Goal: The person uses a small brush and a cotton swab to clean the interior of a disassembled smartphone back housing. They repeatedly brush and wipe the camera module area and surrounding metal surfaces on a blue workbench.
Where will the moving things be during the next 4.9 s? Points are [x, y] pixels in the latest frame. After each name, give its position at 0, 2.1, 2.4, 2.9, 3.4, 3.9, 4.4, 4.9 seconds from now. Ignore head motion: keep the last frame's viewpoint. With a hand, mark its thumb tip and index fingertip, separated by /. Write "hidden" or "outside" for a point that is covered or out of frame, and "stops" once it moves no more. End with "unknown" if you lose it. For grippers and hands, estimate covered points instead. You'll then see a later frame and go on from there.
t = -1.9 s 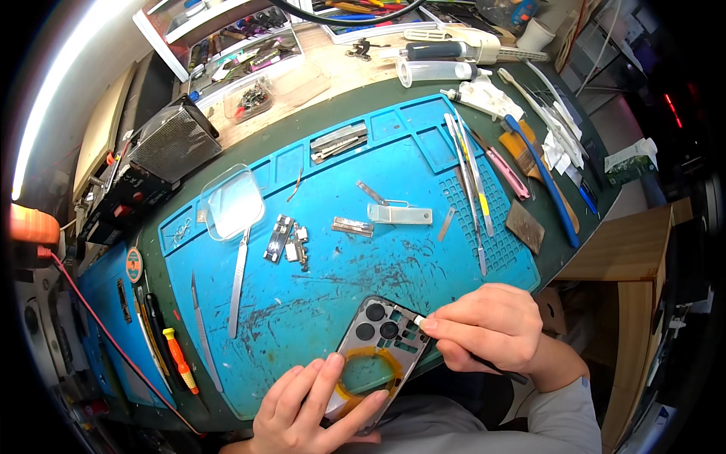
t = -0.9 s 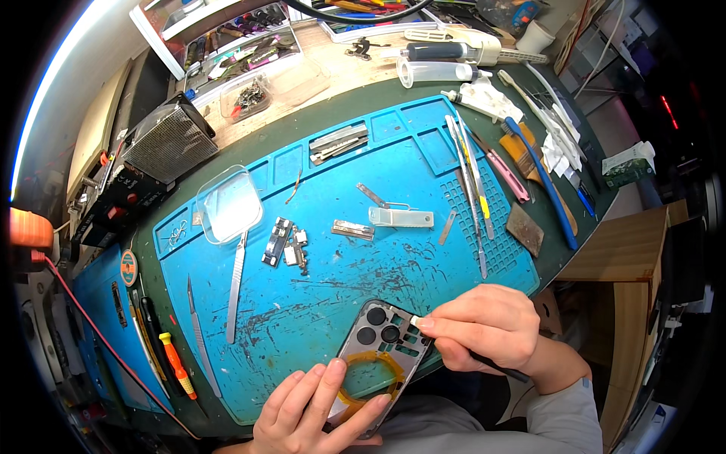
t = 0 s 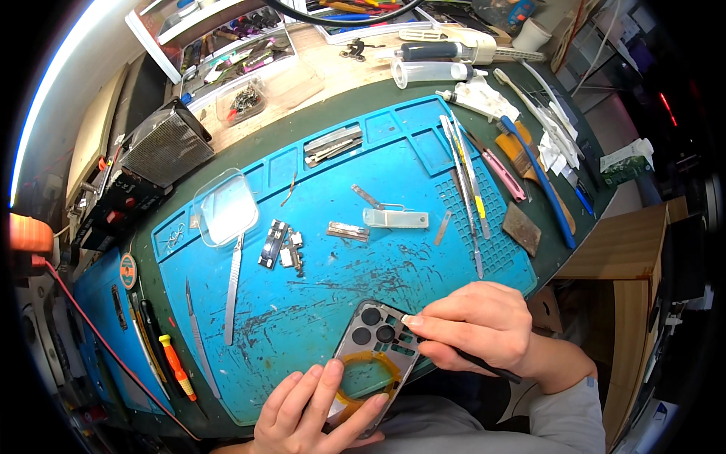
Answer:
smartphone back housing with yellow ring: [369, 372] [373, 369] [373, 368] [351, 362] [331, 360] stops
black-handled scraper knife: [459, 351] [462, 323] [460, 318] [460, 308] [458, 323] stops
left hand: [381, 432]/[379, 391] [377, 429]/[382, 395] [374, 428]/[380, 394] [333, 424]/[346, 387] [316, 417]/[297, 354] [316, 417]/[292, 347] stops
right hand: [417, 343]/[414, 325] [417, 332]/[402, 309] [415, 331]/[399, 306] [416, 324]/[397, 299] [427, 322]/[402, 308] [431, 324]/[404, 310] [434, 323]/[406, 310] [429, 328]/[402, 309]

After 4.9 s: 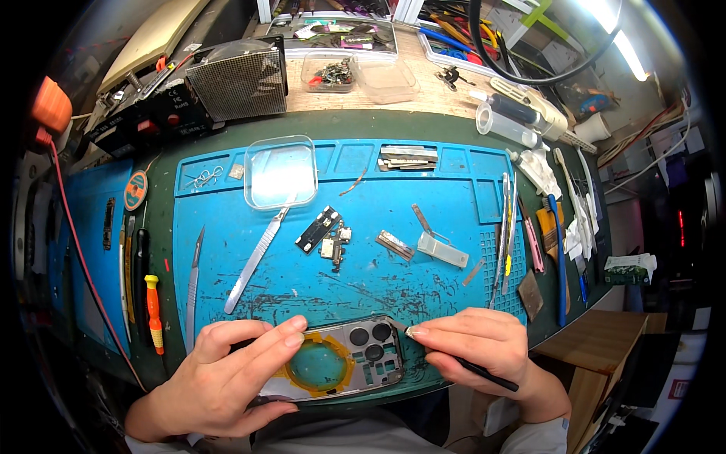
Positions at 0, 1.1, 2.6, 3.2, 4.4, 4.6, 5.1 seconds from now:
black-handled scraper knife: [459, 360] [461, 350] [465, 340] [456, 340] [460, 367] [456, 371] [456, 364]
left hand: [289, 409]/[297, 336] [264, 398]/[296, 322] [258, 393]/[300, 311] [261, 394]/[302, 310] [271, 396]/[302, 334] [272, 397]/[301, 333] [273, 402]/[300, 334]

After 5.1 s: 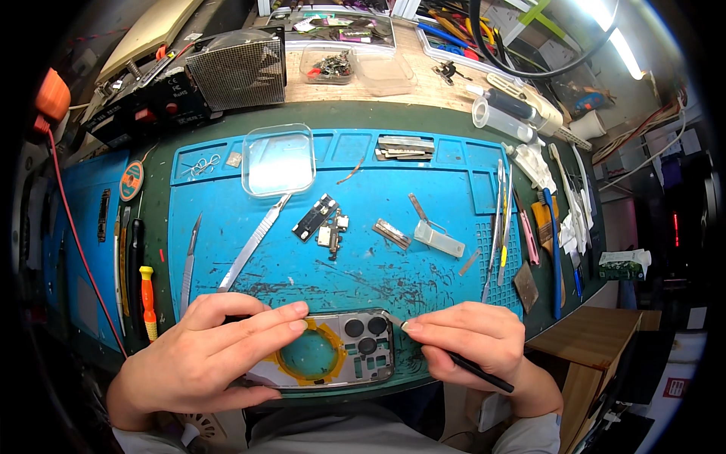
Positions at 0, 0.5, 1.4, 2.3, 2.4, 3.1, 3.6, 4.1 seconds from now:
smartphone back housing with yellow ring: [312, 350] [313, 350] [308, 345] [304, 346] [312, 351] [333, 350] [346, 357] [365, 366]
black-handled scraper knife: [454, 355] [456, 349] [464, 335] [469, 332] [485, 326] [467, 373] [465, 375] [452, 384]
left hand: [270, 395]/[296, 325] [268, 396]/[296, 326] [254, 387]/[293, 318] [253, 387]/[291, 319] [260, 394]/[292, 329] [319, 422]/[336, 403] [352, 418]/[374, 395] [385, 416]/[399, 389]
right hand: [424, 344]/[409, 328] [423, 341]/[409, 325] [427, 338]/[409, 322] [439, 336]/[422, 316] [453, 328]/[439, 305] [447, 347]/[442, 343] [448, 351]/[445, 345] [437, 358]/[440, 343]

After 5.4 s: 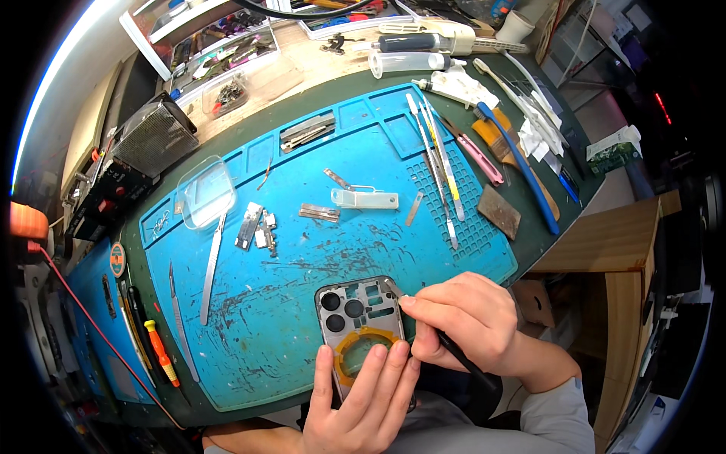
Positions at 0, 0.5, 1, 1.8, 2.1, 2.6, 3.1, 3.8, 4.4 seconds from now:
black-handled scraper knife: [445, 338] [449, 349] [435, 359] [436, 359] [429, 352] [444, 338] [451, 328] [452, 329] [461, 312]
left hand: [407, 396]/[405, 359] [389, 395]/[398, 362] [406, 383]/[408, 359] [397, 393]/[402, 365] [407, 383]/[407, 360] [396, 392]/[407, 358] unknown
right hand: [417, 320]/[410, 303] [420, 327]/[416, 308] [408, 332]/[413, 308] [409, 337]/[413, 305] [403, 334]/[409, 301] [417, 322]/[412, 294] [422, 313]/[413, 292] [419, 312]/[415, 292] [423, 305]/[413, 282]

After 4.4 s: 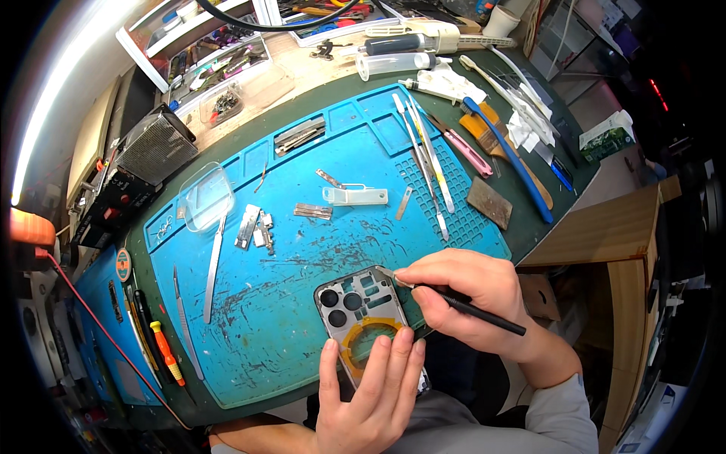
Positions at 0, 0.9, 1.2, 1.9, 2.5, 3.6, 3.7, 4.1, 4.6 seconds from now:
smartphone back housing with yellow ring: [370, 337] [370, 337] [363, 337] [298, 352] [289, 364] stops
black-handled scraper knife: [455, 302] [456, 294] [462, 293] [417, 258] stops
blue toothbrush: [512, 157] [512, 157] [512, 157] [505, 125] [408, 300] [426, 297] [421, 311] [436, 305] [427, 312]
left hand: [404, 375]/[412, 347] [392, 383]/[408, 347] [387, 383]/[400, 352] [270, 414]/[275, 360] [278, 400]/[257, 324] [282, 398]/[247, 319] stops
right hand: [418, 297]/[406, 274] [418, 295]/[401, 271] [422, 291]/[406, 267] [525, 164]/[521, 138] [460, 301]/[425, 297] [472, 309]/[432, 313] [474, 310]/[433, 315] [493, 308]/[452, 308] [481, 314]/[436, 315]

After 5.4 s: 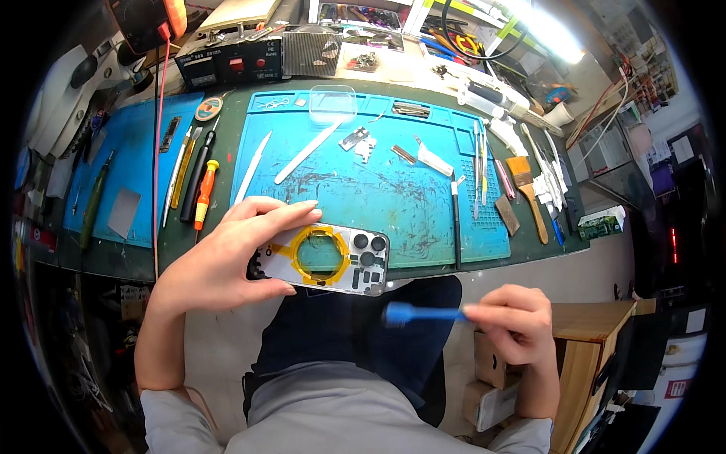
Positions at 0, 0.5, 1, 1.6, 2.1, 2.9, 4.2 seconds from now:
smartphone back housing with yellow ring: [321, 257] [324, 253] [339, 239] [339, 240] [340, 241] [339, 240] [352, 221]
black-handled scraper knife: [456, 217] [456, 217] [456, 217] [456, 217] [456, 217] [456, 217] [474, 227]
blue toothbrush: [454, 314] [398, 348] [467, 273] [367, 325] [354, 338] [372, 308] [509, 187]
left hand: [280, 295]/[314, 205] [288, 292]/[314, 205] [323, 291]/[323, 201] [300, 299]/[270, 211] [305, 300]/[271, 212] [312, 296]/[258, 206] [314, 294]/[269, 190]
right hand: [483, 316]/[464, 299] [438, 356]/[409, 344] [479, 298]/[479, 275] [400, 351]/[377, 325] [390, 354]/[363, 332] [412, 325]/[378, 305] [476, 229]/[469, 199]

